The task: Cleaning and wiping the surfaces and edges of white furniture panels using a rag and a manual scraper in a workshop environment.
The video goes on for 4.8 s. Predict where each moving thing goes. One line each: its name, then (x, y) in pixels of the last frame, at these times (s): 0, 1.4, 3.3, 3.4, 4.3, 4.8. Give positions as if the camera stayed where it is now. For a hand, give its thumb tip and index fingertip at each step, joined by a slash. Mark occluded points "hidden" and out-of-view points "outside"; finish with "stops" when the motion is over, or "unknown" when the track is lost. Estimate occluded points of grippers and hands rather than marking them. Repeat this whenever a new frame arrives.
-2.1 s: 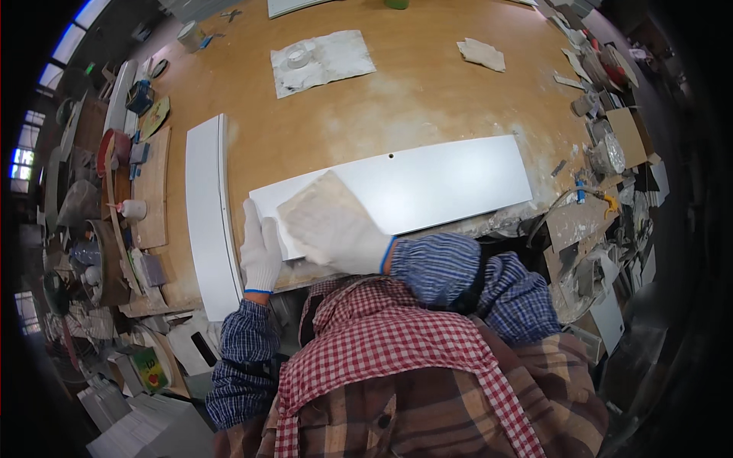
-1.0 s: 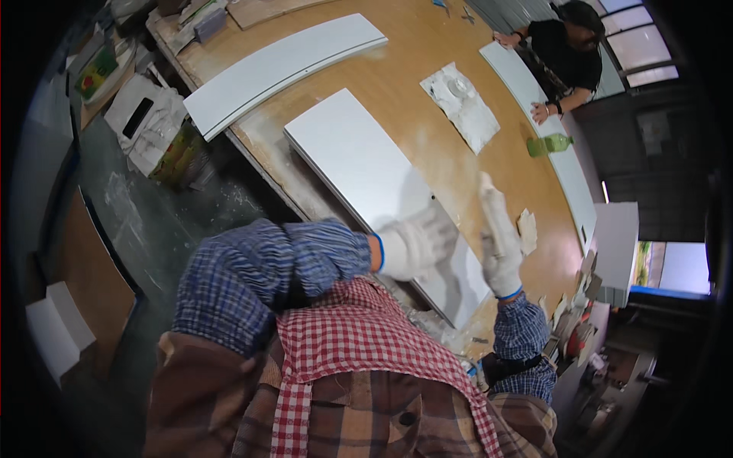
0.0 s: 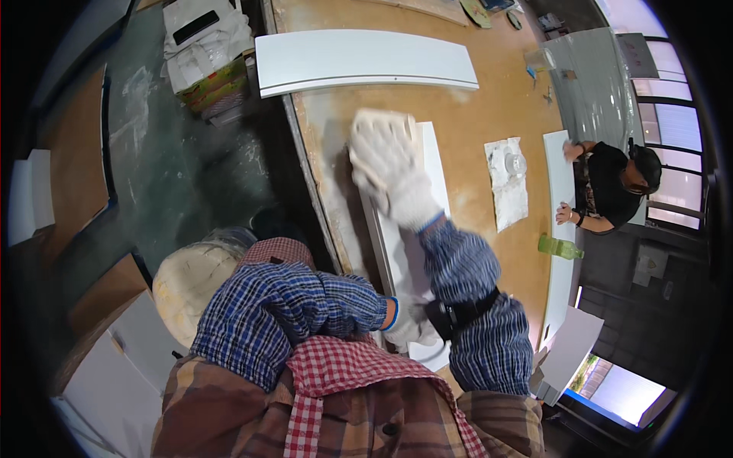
beige folded rag: (384, 140) (417, 136) (424, 292) (425, 275) (419, 164) (421, 287)
left hand: (408, 346)/(411, 333) (399, 356)/(395, 356) (433, 188)/(449, 185) (431, 182)/(446, 178) (411, 48)/(417, 47) (425, 186)/(443, 173)
right hand: (361, 191)/(355, 161) (383, 159)/(389, 141) (415, 272)/(428, 276) (414, 255)/(427, 257) (392, 151)/(416, 147) (395, 271)/(415, 267)

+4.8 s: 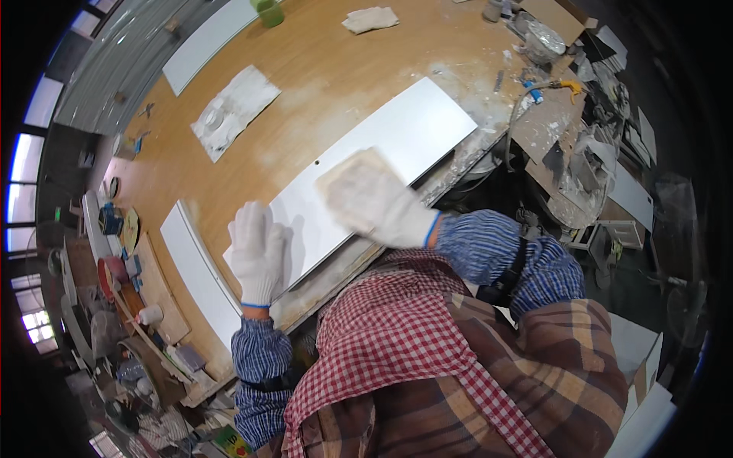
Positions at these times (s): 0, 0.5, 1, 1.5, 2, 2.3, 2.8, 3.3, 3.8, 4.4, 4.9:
beige folded rag: (356, 185) (524, 161) (522, 156) (482, 133) (413, 120) (330, 198) (347, 178) (355, 155) (394, 109) (359, 172) (348, 183)
white grooved furniture panel: (349, 183) (362, 199) (343, 186) (341, 177) (351, 185) (374, 166) (375, 166) (368, 183) (364, 177) (361, 158) (339, 162)
left hand: (268, 230)/(251, 212) (353, 279)/(315, 222) (309, 251)/(306, 220) (270, 182)/(273, 174) (293, 173)/(289, 176) (293, 171)/(291, 178) (295, 172)/(292, 185) (302, 175)/(297, 192) (303, 169)/(297, 189) (291, 170)/(285, 184) (282, 180)/(272, 187)
right hand: (351, 223)/(338, 207) (537, 150)/(532, 139) (539, 147)/(530, 136) (468, 146)/(464, 122) (397, 141)/(397, 135) (327, 218)/(320, 194) (341, 185)/(349, 175) (348, 160)/(355, 154) (381, 127)/(385, 114) (359, 199)/(355, 188) (344, 200)/(346, 190)

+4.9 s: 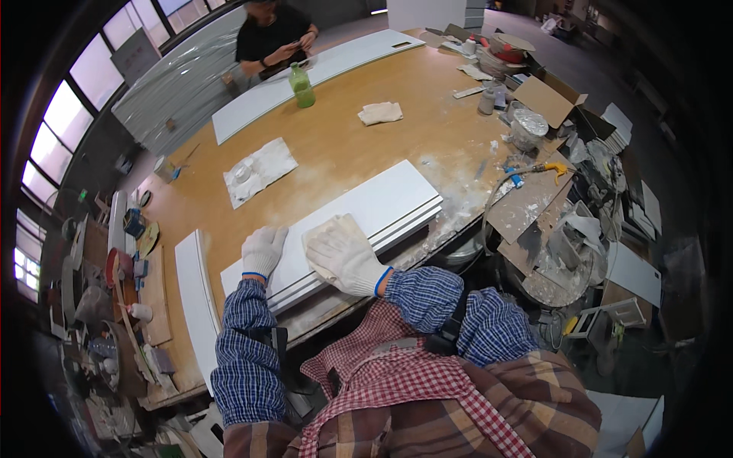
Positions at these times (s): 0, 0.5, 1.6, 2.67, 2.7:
beige folded rag: (332, 243) (322, 217) (323, 223) (455, 143) (436, 144)
white grooved furniture panel: (338, 232) (322, 238) (342, 235) (327, 244) (327, 244)
left hand: (286, 233)/(277, 238) (240, 293)/(226, 290) (232, 302)/(226, 293) (355, 270)/(343, 263) (377, 262)/(360, 247)
right hand: (327, 256)/(330, 248) (303, 239)/(305, 224) (308, 234)/(314, 231) (440, 152)/(432, 132) (424, 159)/(414, 137)

